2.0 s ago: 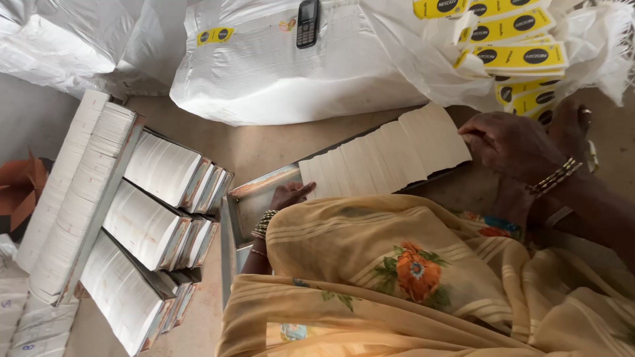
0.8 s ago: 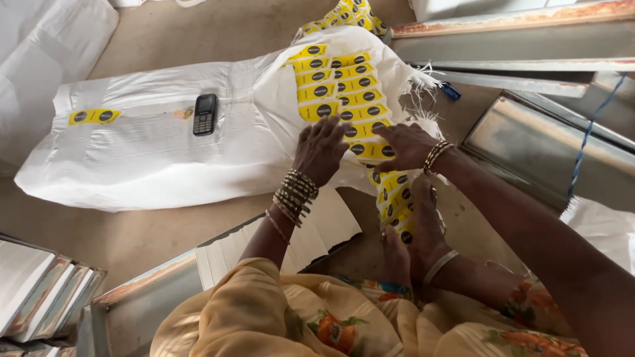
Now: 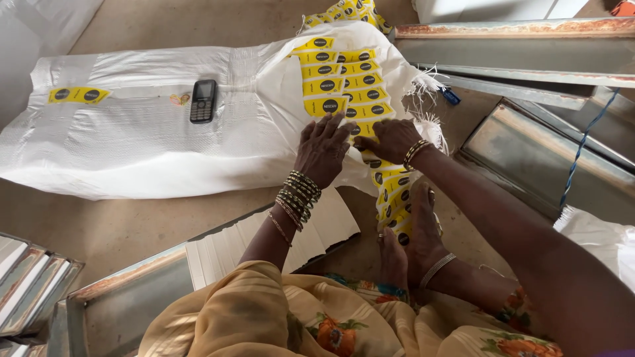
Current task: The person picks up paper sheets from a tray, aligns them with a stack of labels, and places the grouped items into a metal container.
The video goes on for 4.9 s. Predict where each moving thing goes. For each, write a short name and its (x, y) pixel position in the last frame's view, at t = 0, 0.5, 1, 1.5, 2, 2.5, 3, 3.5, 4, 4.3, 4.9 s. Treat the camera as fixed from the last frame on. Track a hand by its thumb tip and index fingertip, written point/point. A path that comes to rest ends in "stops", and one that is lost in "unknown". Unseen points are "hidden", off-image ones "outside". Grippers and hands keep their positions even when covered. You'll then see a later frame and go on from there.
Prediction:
stack of yellow paper labels: (370, 152) (372, 152) (416, 146) (395, 164) (300, 108) (275, 111) (273, 107) (270, 99) (259, 93) (264, 111) (263, 97)
left hand: (346, 144)/(352, 124) (346, 142)/(351, 122) (346, 141)/(350, 123) (406, 212)/(381, 182) (282, 132)/(276, 116) (265, 123)/(247, 106) (276, 122)/(238, 88) (259, 124)/(253, 96) (264, 115)/(249, 99) (255, 123)/(246, 102) (263, 101)/(247, 91)
right hand: (357, 143)/(380, 141) (351, 136)/(372, 141) (407, 142)/(408, 141) (409, 136)/(380, 163) (308, 114)/(316, 59) (296, 114)/(297, 88) (296, 110)/(294, 72) (292, 104)/(282, 79) (275, 96)/(259, 58) (289, 115)/(275, 89) (291, 103)/(293, 86)

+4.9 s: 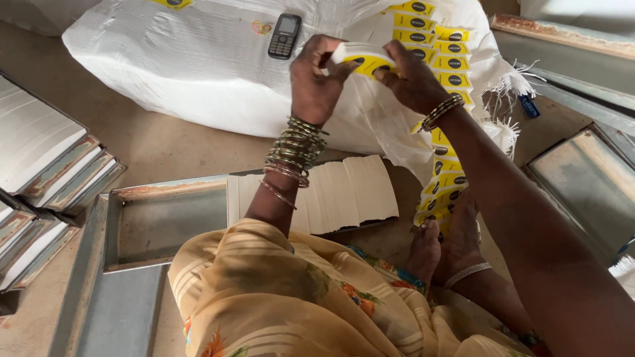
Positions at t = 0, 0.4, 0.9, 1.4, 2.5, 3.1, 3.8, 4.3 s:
stack of yellow paper labels: (363, 59) (366, 62) (363, 67) (193, 194) hidden hidden hidden hidden
left hand: (356, 64)/(345, 49) (337, 83)/(326, 75) (356, 86)/(351, 64) (200, 196)/(181, 188) (204, 174)/(201, 169) (426, 73)/(416, 55) (417, 60)/(399, 26) (404, 73)/(395, 40)
right hand: (377, 74)/(384, 56) (393, 66)/(402, 48) (387, 76)/(392, 60) (396, 152)/(396, 145) (378, 180)/(380, 171) (496, 149)/(497, 146) (447, 55)/(450, 43) (504, 277)/(503, 264)

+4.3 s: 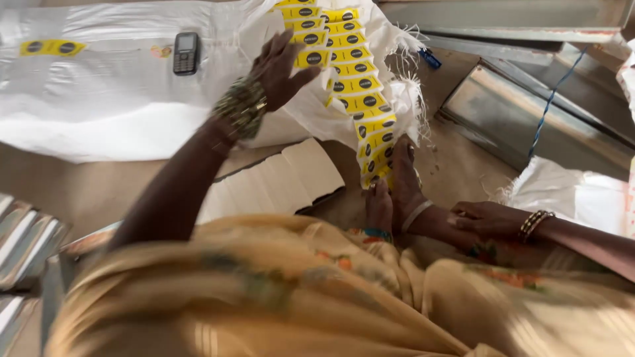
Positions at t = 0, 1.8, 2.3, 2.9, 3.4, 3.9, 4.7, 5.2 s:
stack of yellow paper labels: hidden hidden (342, 8) (342, 8) (342, 8) (342, 8) (352, 3) (386, 1)
left hand: (310, 69)/(293, 41) (141, 256)/(137, 240) (315, 10)/(305, 4) (329, 29)/(297, 9) (328, 29)/(296, 10) (322, 29)/(290, 9) stops
right hand: (455, 217)/(452, 206) (352, 30)/(351, 12) (375, 44)/(372, 42) (356, 10)/(355, 10) outside (339, 30)/(337, 31) (313, 32)/(320, 28) (313, 31)/(318, 24)

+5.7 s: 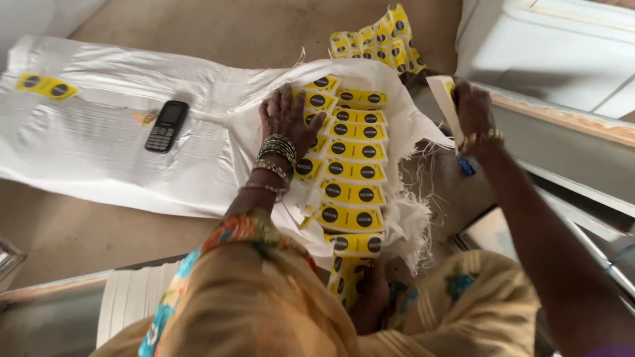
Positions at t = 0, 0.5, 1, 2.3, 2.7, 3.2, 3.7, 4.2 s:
stack of yellow paper labels: (446, 106) (379, 222) (297, 248) (251, 151) (235, 188) (50, 275) (89, 293) hidden
left hand: (323, 117)/(300, 91) (392, 272)/(375, 249) (319, 265)/(306, 249) (246, 159)/(233, 139) (240, 197)/(223, 174) (66, 284)/(45, 288) (103, 295)/(103, 303) (126, 280)/(92, 286)
right hand: (455, 87)/(449, 87) (394, 176)/(370, 201) (306, 212)/(307, 216) (264, 151)/(260, 124) (256, 178)/(251, 160) (281, 149)/(287, 130) (288, 165)/(292, 153) (289, 167)/(288, 147)

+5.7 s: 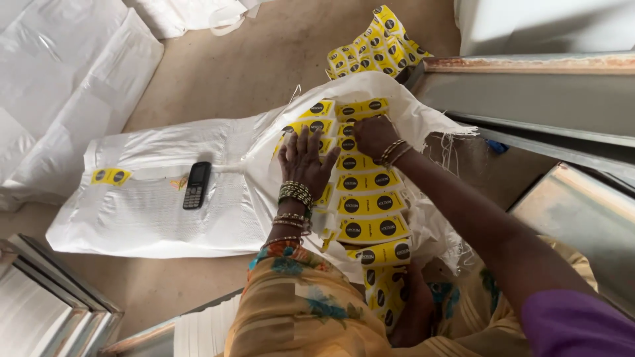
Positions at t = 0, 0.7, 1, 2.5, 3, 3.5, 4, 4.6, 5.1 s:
double stack of yellow paper labels: hidden hidden hidden hidden (363, 143) (363, 143) (363, 143) (363, 137) (338, 150)
left hand: (338, 152)/(318, 130) (340, 152)/(320, 129) (341, 151)/(319, 129) (341, 148)/(319, 125) (337, 149)/(314, 125) (332, 147)/(310, 126) (327, 148)/(305, 126) (342, 151)/(324, 127) (383, 203)/(347, 179)
right hand: (356, 137)/(359, 136) (347, 131)/(357, 133) (346, 137)/(355, 135) (352, 143)/(356, 133) (344, 112)/(358, 130) (339, 116)/(343, 113) (349, 157)/(351, 146) (348, 151)/(351, 133) (344, 167)/(351, 147)

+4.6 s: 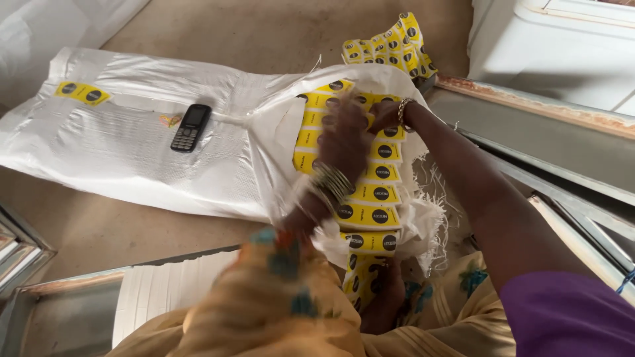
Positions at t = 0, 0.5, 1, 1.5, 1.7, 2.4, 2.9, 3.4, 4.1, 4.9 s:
double stack of yellow paper labels: (381, 133) (359, 138) (509, 26) (445, 237) (407, 284) (348, 305) (339, 294) (272, 147) (277, 161) (285, 167)
left hand: (372, 138)/(361, 110) (388, 198)/(361, 167) (391, 200)/(361, 168) (393, 243)/(392, 223) (369, 329)/(375, 318) (301, 319)/(310, 319) (327, 344)/(315, 319) (261, 158)/(236, 142) (263, 172)/(240, 154) (271, 177)/(255, 160)
right hand: (365, 142)/(370, 126) (360, 155)/(372, 138) (502, 16)/(501, 11) (448, 231)/(435, 215) (405, 284)/(395, 267) (369, 307)/(345, 276) (359, 308)/(342, 256) (284, 160)/(292, 128) (290, 173)/(285, 140) (298, 174)/(297, 144)

